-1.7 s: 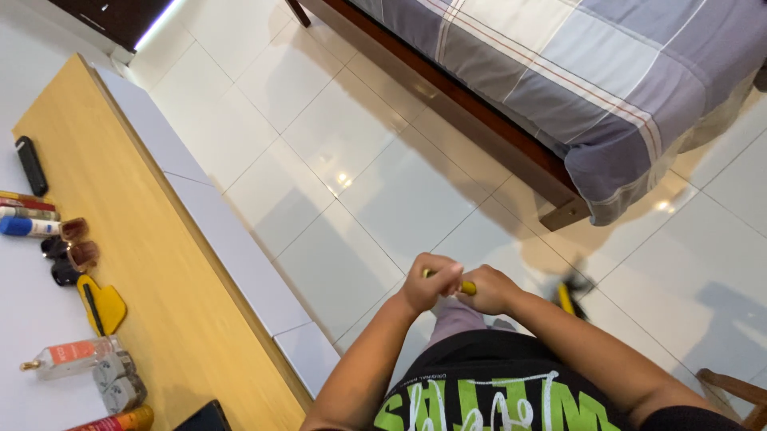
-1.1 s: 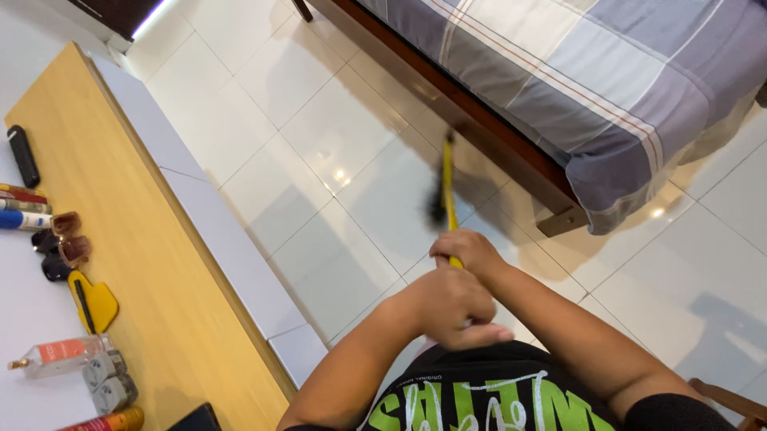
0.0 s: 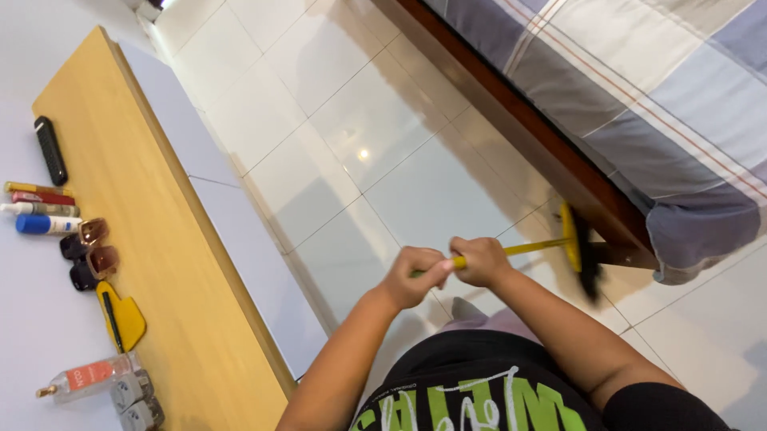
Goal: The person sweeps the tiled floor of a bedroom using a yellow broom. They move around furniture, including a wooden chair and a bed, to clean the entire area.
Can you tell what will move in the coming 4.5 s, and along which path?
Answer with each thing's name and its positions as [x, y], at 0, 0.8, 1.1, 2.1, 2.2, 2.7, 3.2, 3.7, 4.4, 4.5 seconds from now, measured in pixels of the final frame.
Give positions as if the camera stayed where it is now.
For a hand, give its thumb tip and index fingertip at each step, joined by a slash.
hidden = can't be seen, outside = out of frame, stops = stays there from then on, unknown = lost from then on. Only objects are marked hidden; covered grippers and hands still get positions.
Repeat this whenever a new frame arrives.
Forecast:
yellow broom with black bristles: [545, 244] [537, 174] [446, 85] [370, 71] [368, 62] [387, 110] [339, 183] [445, 410] outside [436, 417]
left hand: [450, 268]/[437, 288] [432, 173]/[424, 196] [456, 144]/[433, 161] [419, 106]/[406, 127] [416, 104]/[398, 127] [391, 132]/[387, 162] [390, 223]/[390, 257] [492, 356]/[502, 385] outside [476, 359]/[494, 400]
right hand: [446, 261]/[455, 255] [439, 200]/[446, 194] [421, 144]/[421, 142] [386, 132]/[382, 129] [380, 131]/[377, 128] [388, 183]/[381, 175] [391, 254]/[371, 254] [495, 372]/[485, 381] outside [486, 399]/[487, 397]

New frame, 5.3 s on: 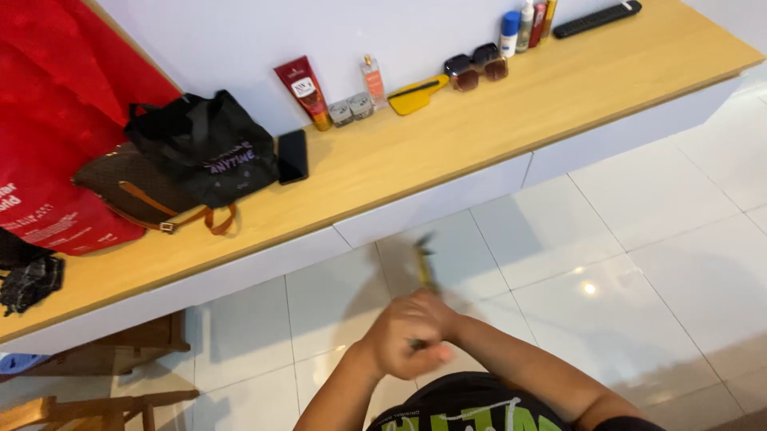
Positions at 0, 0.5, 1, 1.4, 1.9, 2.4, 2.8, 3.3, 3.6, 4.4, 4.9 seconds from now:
yellow broom with black bristles: [425, 271] [525, 299] [435, 286] [531, 293] [452, 257] [550, 258] [447, 258] [529, 244] [445, 213] [478, 194] [623, 185]
left hand: [450, 354]/[419, 351] [480, 345]/[466, 352] [519, 350]/[485, 352] [495, 342]/[474, 345] [531, 316]/[509, 319] [504, 294]/[485, 307] [532, 332]/[505, 331] [468, 266]/[450, 271] [484, 243]/[463, 242] [493, 214]/[464, 212] [572, 219]/[549, 219]
right hand: [421, 317]/[419, 308] [463, 341]/[460, 333] [458, 341]/[457, 332] [468, 337]/[470, 328] [457, 320]/[460, 306] [472, 303]/[477, 294] [453, 319]/[456, 314] [455, 279]/[456, 271] [432, 262]/[433, 259] [431, 236]/[429, 228] [527, 229]/[531, 225]

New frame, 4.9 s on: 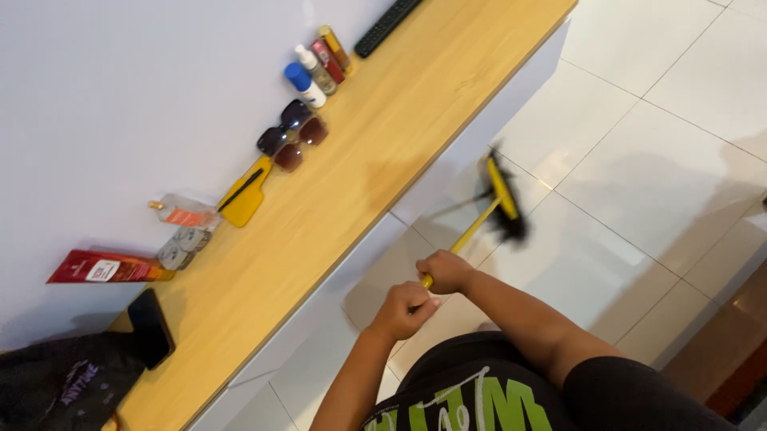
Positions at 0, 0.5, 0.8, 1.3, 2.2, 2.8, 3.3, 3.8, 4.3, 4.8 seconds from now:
yellow broom with black bristles: [485, 214] [434, 226] [506, 175] [493, 206] [589, 380] [564, 332] outside outside outside outside
left hand: [440, 304]/[418, 313] [484, 292]/[450, 299] [486, 268]/[463, 275] [551, 274]/[511, 269] [501, 243]/[494, 260] outside/[466, 425] outside outside outside outside
right hand: [424, 284]/[426, 279] [412, 277]/[416, 271] [451, 253]/[454, 248] [474, 279]/[464, 259] [509, 292]/[529, 277] [509, 330]/[516, 322] outside outside outside outside

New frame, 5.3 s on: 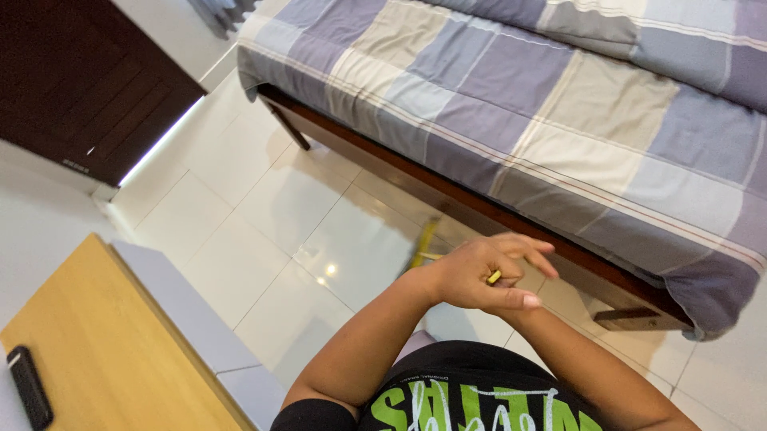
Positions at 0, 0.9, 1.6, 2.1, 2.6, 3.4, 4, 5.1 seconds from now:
yellow broom with black bristles: [427, 255] [308, 217] [258, 224] [315, 167] [230, 132] [239, 139] [227, 235] [280, 244]
left hand: [538, 302]/[485, 283] [396, 270]/[385, 274] [316, 243]/[306, 254] [255, 187]/[252, 201] [264, 140]/[255, 151] [239, 142]/[240, 156] [205, 166]/[223, 188] [347, 249]/[365, 257]
right hand: [461, 274]/[452, 254] [343, 254]/[346, 250] [294, 251]/[288, 251] [278, 214]/[276, 214] [253, 169]/[255, 168] [261, 185]/[253, 181] [296, 249]/[291, 252] [371, 280]/[370, 291]

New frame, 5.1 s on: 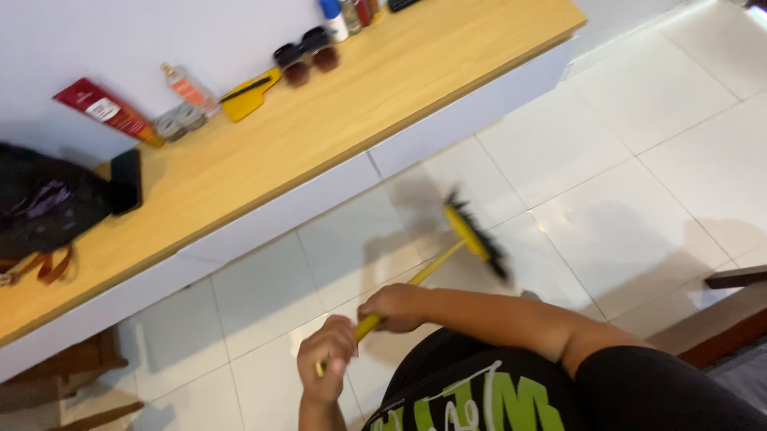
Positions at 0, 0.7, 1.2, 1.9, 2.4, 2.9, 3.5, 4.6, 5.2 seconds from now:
yellow broom with black bristles: [446, 255] [610, 184] [619, 168] [747, 140] [721, 175] [745, 192] [758, 152] [687, 79] [650, 84]
left hand: [344, 355]/[342, 362] [544, 243]/[531, 249] [678, 200]/[629, 199] [745, 160]/[696, 176] [680, 200]/[670, 208] [695, 150]/[682, 183] [655, 178]/[651, 196] [628, 71]/[596, 82] [618, 104]/[594, 103]
right hand: [373, 330]/[365, 324] [529, 234]/[520, 231] [552, 221]/[545, 215] [621, 194]/[612, 183] [622, 215]/[622, 211] [634, 198]/[629, 192] [626, 193]/[631, 191] [576, 120]/[574, 113] [574, 132]/[573, 126]

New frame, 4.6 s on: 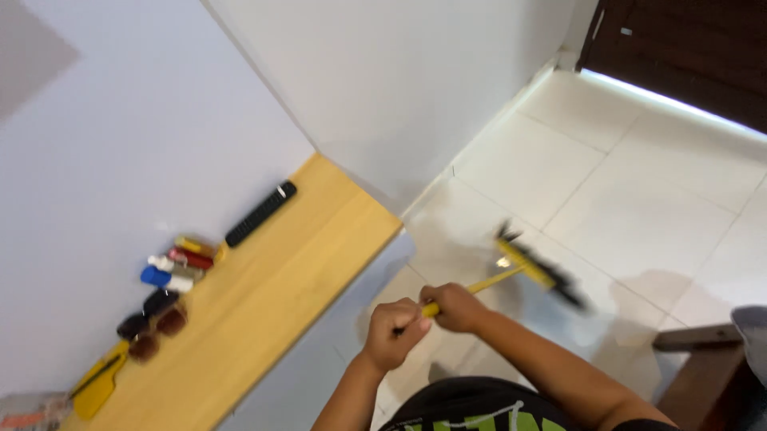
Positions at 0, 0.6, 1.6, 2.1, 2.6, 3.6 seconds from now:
yellow broom with black bristles: [499, 278] [486, 252] [531, 156] [483, 135] [568, 118] [558, 89]
left hand: [427, 322]/[405, 337] [454, 305]/[433, 307] [471, 174]/[459, 193] [512, 157]/[487, 166] [491, 148]/[484, 166] [542, 101]/[511, 120]
right hand: [431, 312]/[427, 304] [446, 295]/[444, 287] [469, 200]/[464, 195] [457, 198]/[451, 188] [482, 167]/[491, 169] [483, 138]/[493, 145]

